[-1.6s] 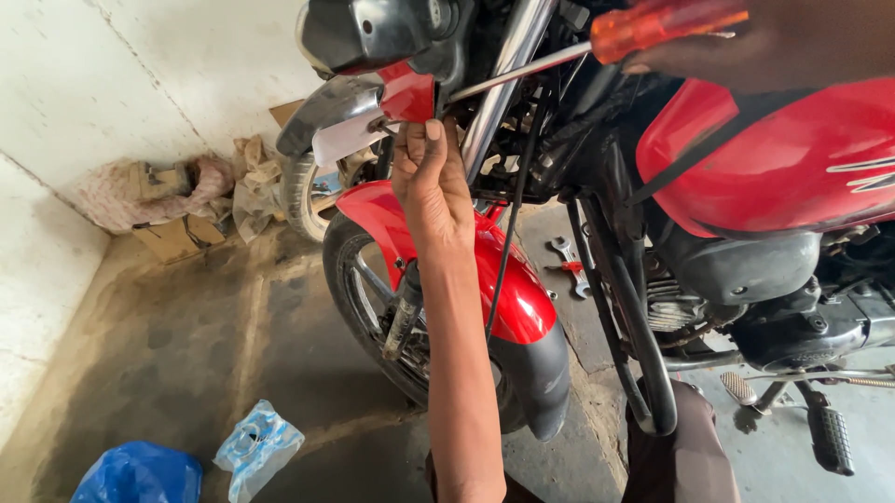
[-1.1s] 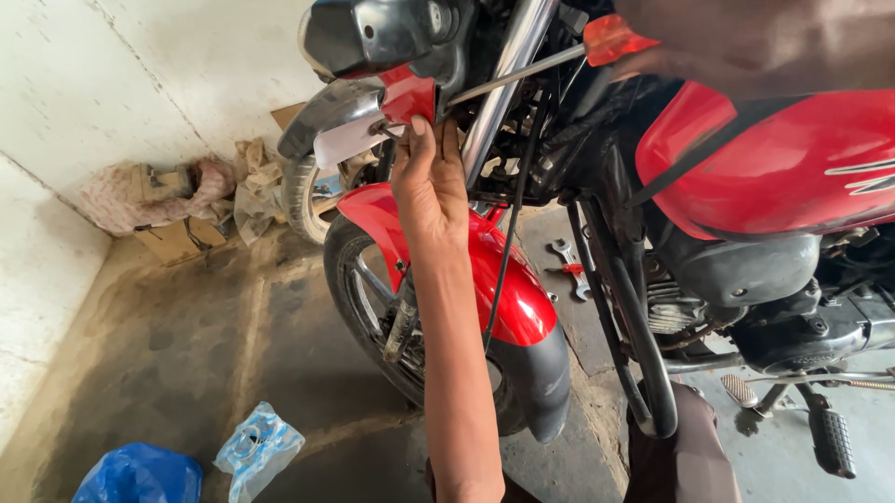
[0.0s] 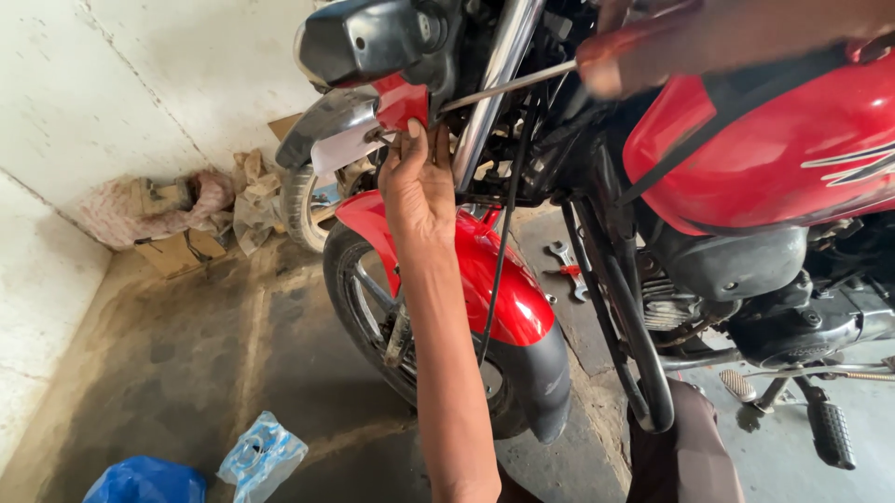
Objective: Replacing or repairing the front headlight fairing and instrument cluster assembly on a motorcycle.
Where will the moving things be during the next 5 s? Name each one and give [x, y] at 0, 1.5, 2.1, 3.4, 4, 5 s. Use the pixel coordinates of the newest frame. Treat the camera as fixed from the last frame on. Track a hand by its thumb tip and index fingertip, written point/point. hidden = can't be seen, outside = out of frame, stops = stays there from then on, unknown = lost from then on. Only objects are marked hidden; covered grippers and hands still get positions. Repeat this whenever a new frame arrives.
red-handled screwdriver: hidden [572, 71] [580, 73] [583, 62] [570, 82] [539, 91]
left hand: [416, 131]/[410, 115] [429, 114]/[427, 96] [430, 113]/[420, 95] [420, 92]/[422, 82] [408, 108]/[412, 101] [375, 101]/[388, 93]

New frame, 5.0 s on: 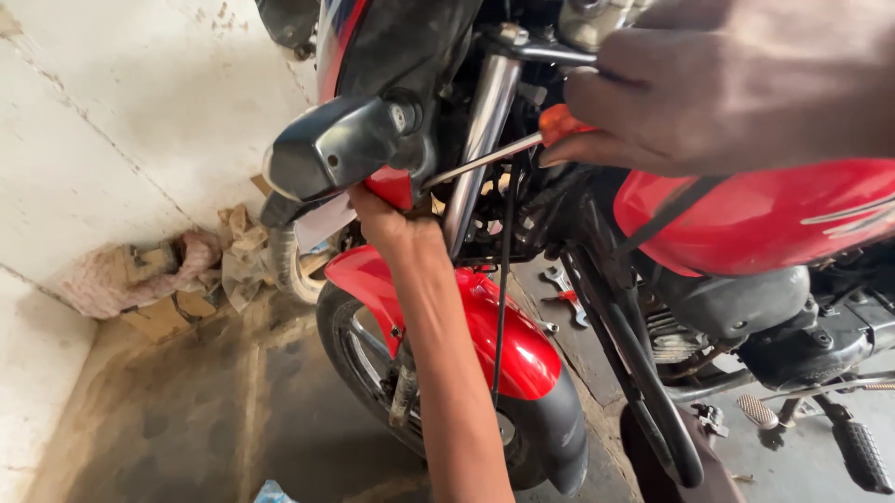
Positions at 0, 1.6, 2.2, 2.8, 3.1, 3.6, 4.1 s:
red-handled screwdriver: [540, 138] hidden hidden [511, 134] [503, 148] [521, 153] [510, 125]
left hand: [348, 161]/[360, 149] [353, 176]/[363, 169] [367, 169]/[373, 161] [401, 175]/[392, 173] [400, 180]/[363, 184] [406, 198]/[362, 177] [400, 199]/[356, 186]

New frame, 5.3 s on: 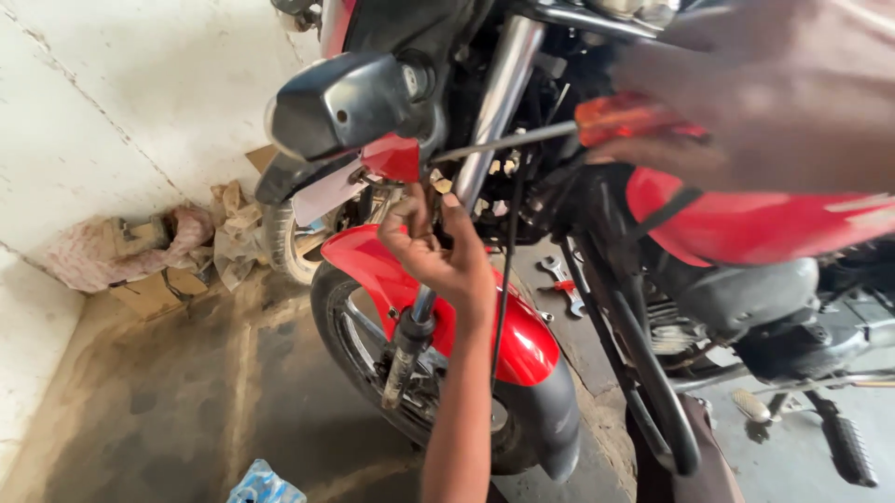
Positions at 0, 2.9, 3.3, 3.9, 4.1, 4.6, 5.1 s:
red-handled screwdriver: [573, 129] hidden [717, 156] [705, 428] [672, 407] [728, 238] [629, 188]
left hand: [449, 203]/[420, 207] [471, 189]/[445, 205] [449, 181]/[416, 164] [433, 163]/[427, 166] [449, 173]/[428, 161] [412, 168]/[422, 148] [414, 168]/[408, 148]

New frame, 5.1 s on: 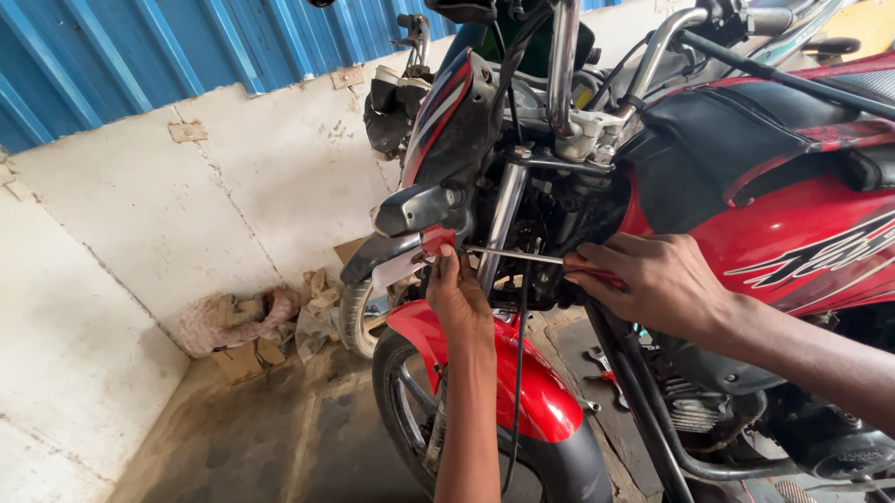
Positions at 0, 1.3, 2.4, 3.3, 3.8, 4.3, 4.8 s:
red-handled screwdriver: [557, 261] [559, 259] [564, 257] [548, 238] [540, 247] [540, 249] [547, 254]
left hand: [445, 250]/[443, 242] [446, 256]/[443, 251] [446, 256]/[442, 252] [445, 270]/[431, 262] [428, 274]/[420, 290] stops
right hand: [577, 283]/[582, 254] [579, 277]/[582, 251] [585, 279]/[587, 248] [585, 236]/[570, 209] [579, 265]/[565, 228] [567, 271]/[575, 245] [566, 276]/[566, 249]

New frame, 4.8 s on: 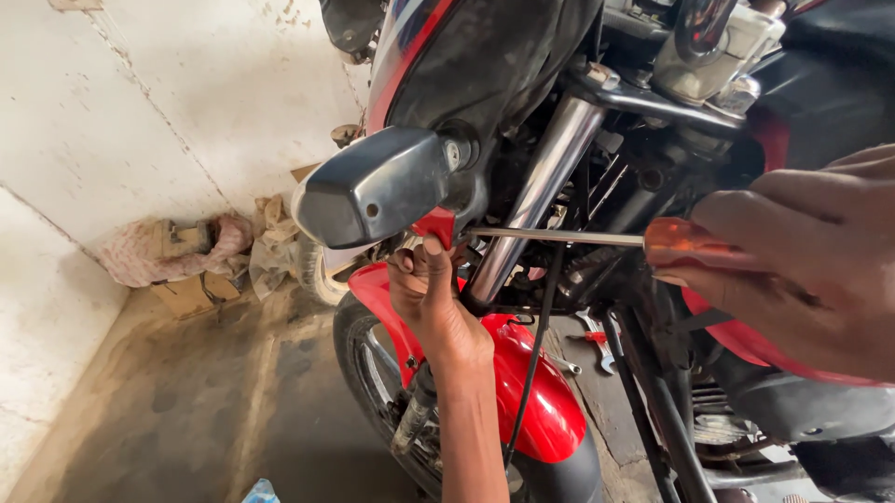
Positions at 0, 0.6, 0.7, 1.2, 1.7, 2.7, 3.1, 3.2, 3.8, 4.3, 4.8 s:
red-handled screwdriver: [640, 242] [647, 242] [645, 240] [731, 212] outside outside [733, 413] [716, 386] [639, 318] [638, 316] [636, 335]
left hand: [431, 246]/[417, 261] [429, 241]/[413, 260] [429, 242]/[412, 261] [429, 265]/[407, 262] [444, 264]/[412, 233] [434, 246]/[418, 216] [442, 245]/[422, 189] [441, 245]/[424, 192] [440, 249]/[429, 199] [448, 252]/[431, 204] [446, 249]/[422, 207]
right hand: [669, 287]/[678, 238] [665, 285]/[679, 244] [663, 285]/[685, 246] [780, 281]/[838, 226] outside outside [770, 476]/[778, 396] [764, 457]/[770, 376] [679, 365]/[680, 305] [674, 360]/[683, 306] [669, 377]/[677, 319]

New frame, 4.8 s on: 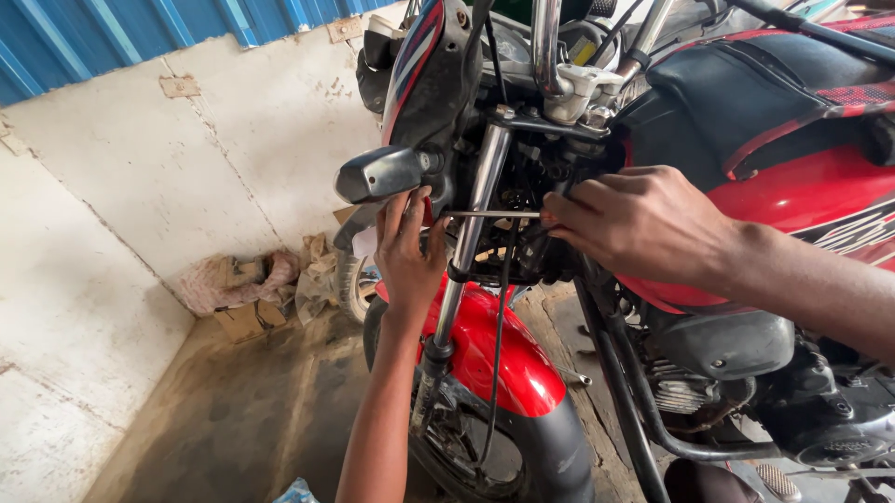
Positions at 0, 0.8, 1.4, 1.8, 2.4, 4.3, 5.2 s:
red-handled screwdriver: [537, 215] [541, 196] [528, 198] [530, 195] [575, 175] hidden [581, 384]
left hand: [443, 217]/[428, 187] [445, 228]/[423, 186] [440, 229]/[420, 194] [439, 229]/[418, 195] [432, 212]/[408, 182] outside outside
right hand: [555, 233]/[555, 205] [561, 217]/[576, 184] [546, 214]/[572, 192] [537, 210]/[564, 189] [590, 183]/[650, 170] outside [604, 381]/[635, 399]

